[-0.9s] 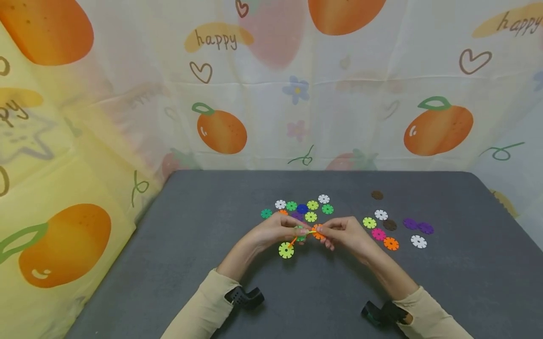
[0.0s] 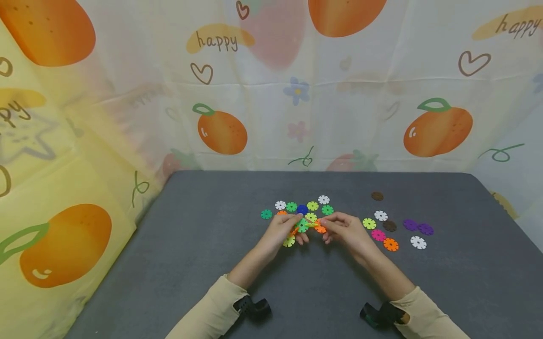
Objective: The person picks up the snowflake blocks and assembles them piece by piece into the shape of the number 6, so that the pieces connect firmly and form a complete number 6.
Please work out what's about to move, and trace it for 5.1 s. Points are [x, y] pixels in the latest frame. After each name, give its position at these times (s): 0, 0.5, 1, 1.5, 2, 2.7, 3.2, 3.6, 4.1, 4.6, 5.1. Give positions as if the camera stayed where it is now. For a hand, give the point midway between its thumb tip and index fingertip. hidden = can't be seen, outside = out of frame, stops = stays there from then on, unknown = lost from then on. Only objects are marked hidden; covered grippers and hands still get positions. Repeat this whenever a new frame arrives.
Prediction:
multicolored snowflake block chain: [297, 231] [295, 240] [291, 233] [290, 230] [290, 230] [287, 227] [287, 225] [290, 227] [290, 230] [290, 230] [288, 235]
orange snowflake block: [321, 226] [317, 233] [310, 225] [306, 222] [305, 221] [303, 218] [301, 215] [304, 217] [305, 220] [304, 220] [301, 226]
green snowflake block: [327, 210] [327, 210] [327, 210] [327, 210] [328, 214] [319, 216] [315, 217] [314, 219] stops
right hand: [314, 221] [310, 226] [324, 213] [324, 210] [325, 213] [316, 215] [311, 218] [310, 221] [310, 224] stops

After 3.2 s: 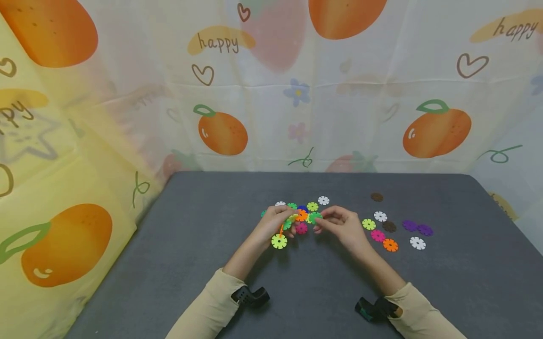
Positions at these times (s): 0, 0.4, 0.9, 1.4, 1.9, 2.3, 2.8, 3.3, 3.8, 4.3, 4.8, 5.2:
green snowflake block: [315, 218] [314, 219] [314, 220] [312, 219] [311, 222] [305, 217] [303, 215] [303, 216] [301, 216] [304, 217] stops
pink snowflake block: [302, 229] [302, 229] [302, 229] [302, 229] [302, 229] [302, 229] [302, 229] [304, 231] [312, 230] [319, 220] stops
left hand: [294, 213] [297, 216] [299, 217] [298, 217] [302, 223] [295, 217] [294, 217] [294, 217] [295, 216] [297, 218] stops
right hand: [311, 218] [310, 222] [310, 224] [308, 222] [306, 224] [303, 226] [296, 227] [296, 229] [306, 229] [313, 218] stops

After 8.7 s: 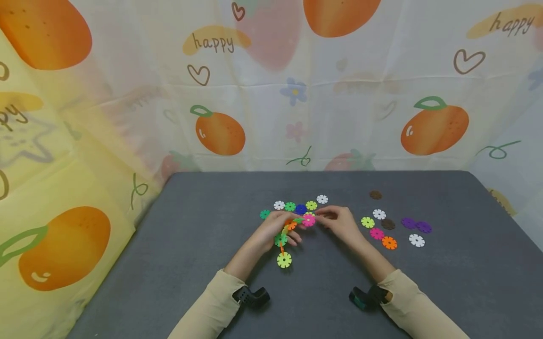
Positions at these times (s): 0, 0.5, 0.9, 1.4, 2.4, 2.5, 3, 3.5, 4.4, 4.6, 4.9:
multicolored snowflake block chain: [283, 238] [281, 241] [280, 242] [279, 241] [279, 244] [280, 245] [283, 245] [273, 236] [255, 223] stops
orange snowflake block: [291, 226] [290, 229] [288, 229] [286, 227] [286, 231] [287, 231] [289, 230] [275, 221] [255, 209] stops
green snowflake block: [299, 221] [298, 225] [296, 225] [294, 221] hidden hidden hidden [281, 214] [259, 200] stops
pink snowflake block: [309, 219] [307, 223] [306, 223] [302, 220] [301, 223] [302, 223] [304, 222] [288, 211] [267, 196] stops
yellow snowflake block: [309, 214] [309, 214] [312, 218] [314, 220] [310, 225] [310, 225] [313, 223] [297, 208] [275, 194] stops
left hand: [295, 216] [299, 219] [297, 218] [295, 216] [297, 219] [297, 219] [299, 218] [283, 206] [260, 192] stops
right hand: [310, 215] [306, 216] [309, 217] [311, 219] [306, 226] [307, 226] [305, 225] [308, 223] [284, 204] [277, 204] [272, 204]

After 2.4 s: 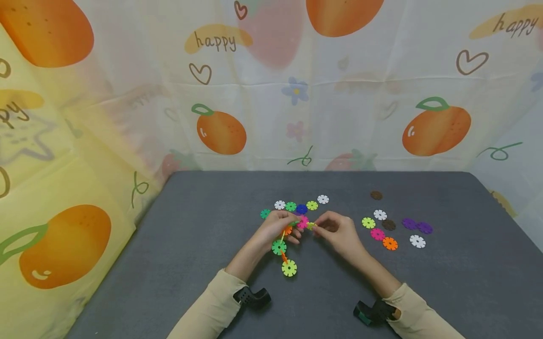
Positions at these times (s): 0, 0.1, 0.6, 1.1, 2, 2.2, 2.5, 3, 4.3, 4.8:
multicolored snowflake block chain: [280, 244] [281, 245] [284, 245] [274, 235] [256, 222] stops
orange snowflake block: [287, 231] [288, 231] [290, 230] [275, 221] [256, 208] stops
green snowflake block: hidden hidden hidden [281, 214] [260, 200] stops
pink snowflake block: [302, 223] [303, 223] [304, 222] [288, 211] [268, 196] stops
yellow snowflake block: [311, 225] [312, 225] [314, 223] [298, 208] [276, 193] stops
orange snowflake block: [281, 214] [281, 214] [281, 214] [281, 214] [281, 214] [281, 214] hidden hidden [314, 226] [314, 225]
green snowflake block: [291, 206] [291, 206] [291, 206] [291, 206] [291, 206] [292, 207] [289, 208] hidden hidden [308, 214]
teal snowflake block: [266, 214] [266, 214] [266, 214] [266, 214] [266, 214] [266, 214] [266, 214] hidden [307, 218] [308, 220]
left hand: [297, 219] [298, 219] [300, 218] [283, 205] [260, 192] stops
right hand: [307, 226] [308, 226] [306, 225] [308, 223] [285, 204] [278, 204] [273, 204] [262, 206] [302, 209] [301, 196]

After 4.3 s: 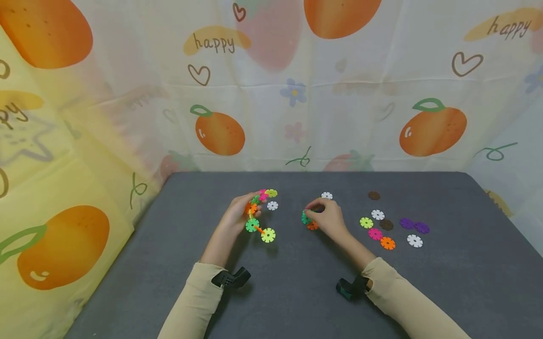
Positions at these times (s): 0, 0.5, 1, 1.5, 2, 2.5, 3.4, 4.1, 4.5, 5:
multicolored snowflake block chain: [252, 223] [255, 224] [253, 224] [254, 224] [259, 228] [266, 232] [271, 237] [273, 240] [276, 242] [277, 243]
orange snowflake block: [252, 209] [254, 211] [253, 211] [253, 211] [259, 215] [267, 220] [270, 227] [272, 230] [276, 232] [277, 233]
green snowflake block: [255, 200] [258, 202] [257, 202] [257, 202] [264, 207] [272, 211] [277, 220] [280, 223] [283, 225] [284, 227]
pink snowflake block: [263, 195] [266, 197] [265, 197] [265, 198] [272, 203] [280, 208] [284, 214] [287, 216] [291, 219] [292, 220]
yellow snowflake block: [271, 193] [274, 195] [273, 195] [273, 196] [281, 201] [288, 207] [293, 212] [295, 214] [300, 217] [300, 217]
white snowflake block: [272, 205] [272, 205] [272, 205] [289, 216] [296, 217] stops
white snowflake block: [327, 196] [317, 196] [308, 197] stops
left hand: [256, 193] [258, 194] [256, 193] [258, 194] [266, 200] [274, 205] [284, 212] [287, 216] [290, 219] [291, 219]
right hand: [300, 209] [299, 196] [271, 209] [289, 216] [313, 209] [316, 216] [317, 221] [310, 212] [305, 216] [304, 217]

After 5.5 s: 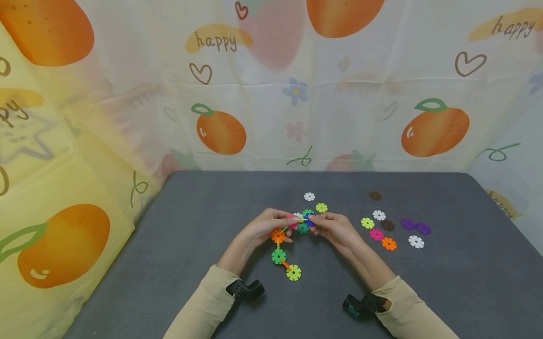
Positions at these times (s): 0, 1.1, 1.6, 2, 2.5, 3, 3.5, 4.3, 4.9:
pink snowflake block: [293, 222] [283, 227] stops
yellow snowflake block: [301, 221] [292, 223] [291, 221] [289, 220] [288, 218] [289, 218] [291, 221] [289, 221] hidden
blue snowflake block: [309, 220] [302, 223] [300, 222] [299, 219] stops
right hand: [305, 219] [316, 217] [312, 224] [308, 219] [305, 220] [304, 222] [303, 222] [315, 216] [318, 220]

